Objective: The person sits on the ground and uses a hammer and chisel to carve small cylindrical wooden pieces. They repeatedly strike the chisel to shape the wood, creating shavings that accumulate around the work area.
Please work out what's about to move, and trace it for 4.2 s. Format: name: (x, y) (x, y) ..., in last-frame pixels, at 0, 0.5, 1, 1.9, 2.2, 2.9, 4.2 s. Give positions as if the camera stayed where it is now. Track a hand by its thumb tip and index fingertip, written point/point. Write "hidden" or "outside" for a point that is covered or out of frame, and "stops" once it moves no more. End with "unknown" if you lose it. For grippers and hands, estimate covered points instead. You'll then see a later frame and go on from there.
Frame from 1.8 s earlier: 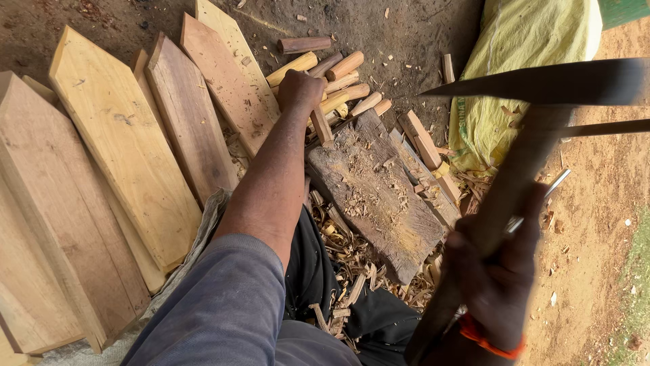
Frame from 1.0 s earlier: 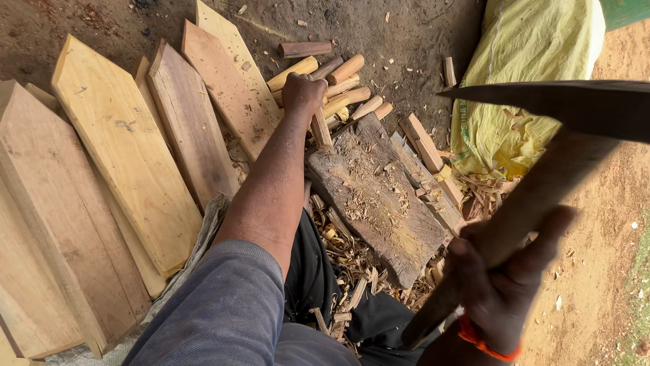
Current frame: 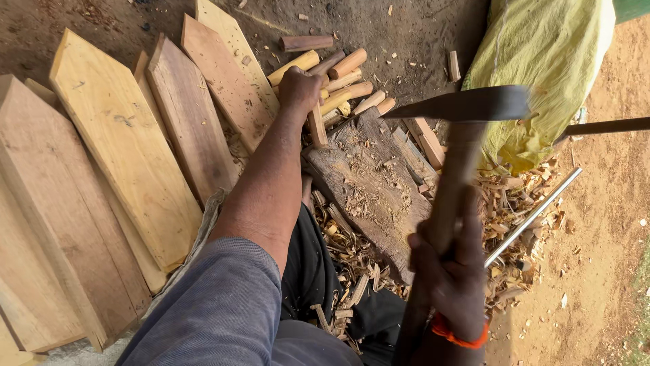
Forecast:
adze with metal head and wooden handle: (459, 163) (429, 160) (397, 170) (362, 171) (495, 179) (367, 171) (400, 305)
weathered wooden chopping slab: (371, 193) (371, 193) (371, 193) (371, 193) (371, 193) (371, 193) (388, 229)
left hand: (320, 82)/(310, 84) (319, 82)/(307, 82) (319, 90)/(327, 70) (318, 85)/(303, 83) (312, 86)/(303, 81) (310, 83)/(297, 74) (345, 129)/(320, 125)
right hand: (416, 248)/(473, 198) (399, 239)/(441, 188) (378, 241)/(408, 190) (354, 230)/(374, 174) (428, 254)/(500, 209) (353, 231)/(382, 178) (417, 311)/(415, 298)

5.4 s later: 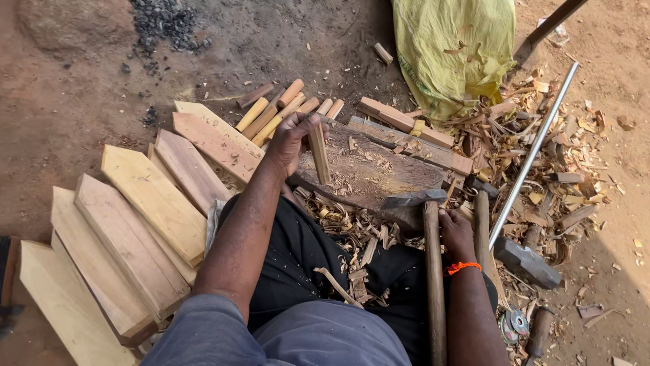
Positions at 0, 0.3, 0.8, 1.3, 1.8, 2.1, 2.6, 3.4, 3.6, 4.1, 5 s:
adze with metal head and wooden handle: (432, 239) (432, 239) (422, 225) (408, 201) (404, 205) (412, 207) (408, 206) (399, 203) (404, 196) (397, 172) (392, 181)
short brown wooden peg: (319, 153) (320, 161) (338, 149) (351, 161) (353, 167) (358, 170) (364, 163) (355, 167) (354, 171) (352, 173) (351, 177)
left hand: (315, 115)/(314, 118) (325, 124)/(324, 126) (335, 113)/(345, 124) (354, 129)/(365, 146) (363, 145)/(365, 148) (374, 146)/(375, 148) (355, 170)/(354, 162) (357, 134)/(368, 154) (362, 143)/(365, 154) stops
right hand: (440, 208)/(433, 211) (440, 205)/(434, 206) (410, 220)/(429, 192) (396, 215)/(408, 175) (394, 225)/(405, 183) (399, 227)/(412, 184) (397, 225)/(409, 181) (391, 223)/(399, 181) (389, 216)/(404, 170) (376, 188)/(393, 139) (377, 199)/(394, 155)

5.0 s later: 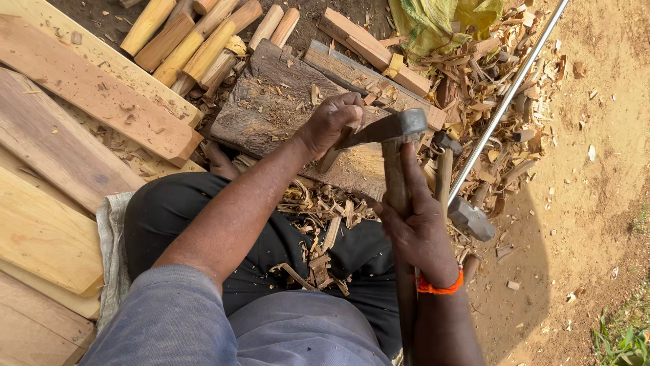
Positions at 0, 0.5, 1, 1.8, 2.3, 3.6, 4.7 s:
adze with metal head and wooden handle: (396, 173) (393, 174) (390, 178) (425, 190) (393, 200) (392, 203) (398, 199)
short brown wooden peg: (334, 149) (335, 149) (333, 150) (331, 148) (335, 146) (338, 144) (365, 99)
left hand: (359, 109)/(356, 114) (354, 108)/(355, 116) (351, 108)/(352, 113) (353, 106)/(352, 114) (360, 102)/(356, 114) (364, 93)/(348, 113) (350, 109)/(370, 90)
right hand: (380, 206)/(412, 144) (381, 203)/(414, 143) (374, 205)/(404, 147) (401, 221)/(449, 166) (377, 226)/(405, 181) (376, 229)/(401, 180) (380, 223)/(407, 178)

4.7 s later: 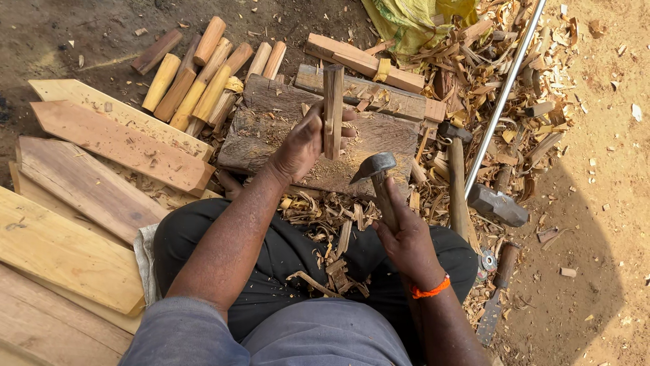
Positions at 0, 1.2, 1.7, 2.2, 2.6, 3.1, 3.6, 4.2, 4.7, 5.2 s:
adze with metal head and wooden handle: (384, 198) (399, 194) (482, 222) (482, 222) (405, 205) (384, 191) (409, 181) (402, 184) (397, 185) (442, 176)
short brown wooden peg: (333, 112) (331, 169) (332, 180) (337, 166) (337, 158) (327, 154) (321, 148) (336, 153) (336, 150) (329, 152)
left hand: (316, 123)/(340, 103) (329, 135)/(336, 147) (355, 156)/(357, 161) (342, 125)/(348, 145) (342, 111)/(346, 131) (335, 113)/(335, 134) (336, 117)/(332, 131) (340, 106)/(339, 121) (345, 113)/(342, 123) (346, 111)/(345, 120)
right hand: (376, 226)/(391, 177) (387, 235)/(396, 186) (481, 350)/(501, 345) (483, 353)/(501, 346) (393, 240)/(413, 192) (379, 229)/(390, 173) (398, 212)/(415, 159) (393, 219)/(408, 166) (392, 225)/(397, 168) (413, 215)/(459, 144)

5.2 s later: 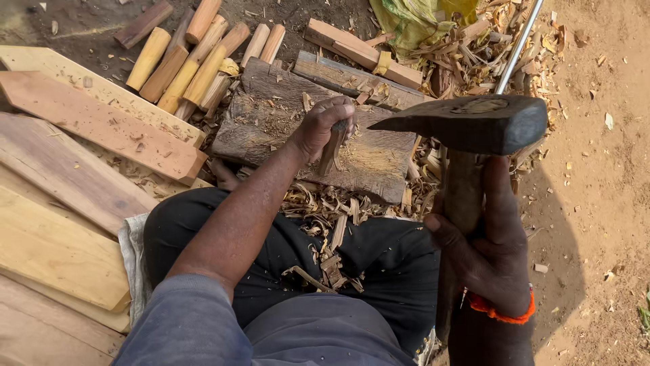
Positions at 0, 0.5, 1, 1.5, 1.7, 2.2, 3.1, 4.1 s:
adze with metal head and wooden handle: (464, 188) (450, 185) (470, 184) (463, 184) (377, 175) (373, 179) (370, 183) (363, 182)
left hand: (354, 108)/(351, 117) (355, 111)/(351, 120) (359, 115)/(355, 123) (359, 113)/(355, 120) (358, 107)/(355, 115) (356, 108)/(350, 115) (354, 110)/(350, 116) (341, 98)/(339, 108)
right hand: (427, 226)/(484, 156) (413, 218)/(475, 150) (427, 220)/(500, 157) (425, 218)/(503, 153) (374, 198)/(398, 135) (371, 202)/(394, 140) (370, 201)/(390, 140) (360, 211)/(366, 155)

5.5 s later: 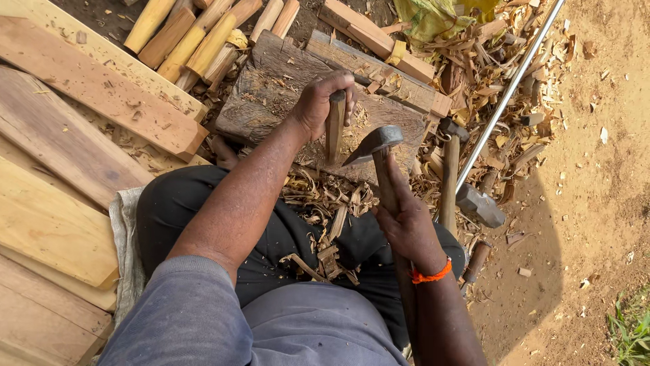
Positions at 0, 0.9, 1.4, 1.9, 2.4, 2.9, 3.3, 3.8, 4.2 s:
adze with metal head and wooden handle: (385, 181) (402, 175) (396, 185) (374, 182) (376, 180) (361, 179) (386, 189) (386, 189) (412, 185)
left hand: (351, 77)/(348, 95) (358, 94)/(351, 104) (354, 92)/(346, 102) (353, 91)/(347, 99) (360, 99)/(357, 101) (353, 92)/(351, 95) (350, 90)/(348, 92) (347, 74)/(346, 102) (346, 76)/(343, 106)
right hand: (377, 209)/(393, 155) (384, 206)/(409, 143) (379, 208)/(403, 148) (367, 209)/(384, 153) (369, 206)/(387, 151) (363, 208)/(373, 157) (373, 214)/(388, 159) (376, 219)/(396, 167) (393, 220)/(424, 160)

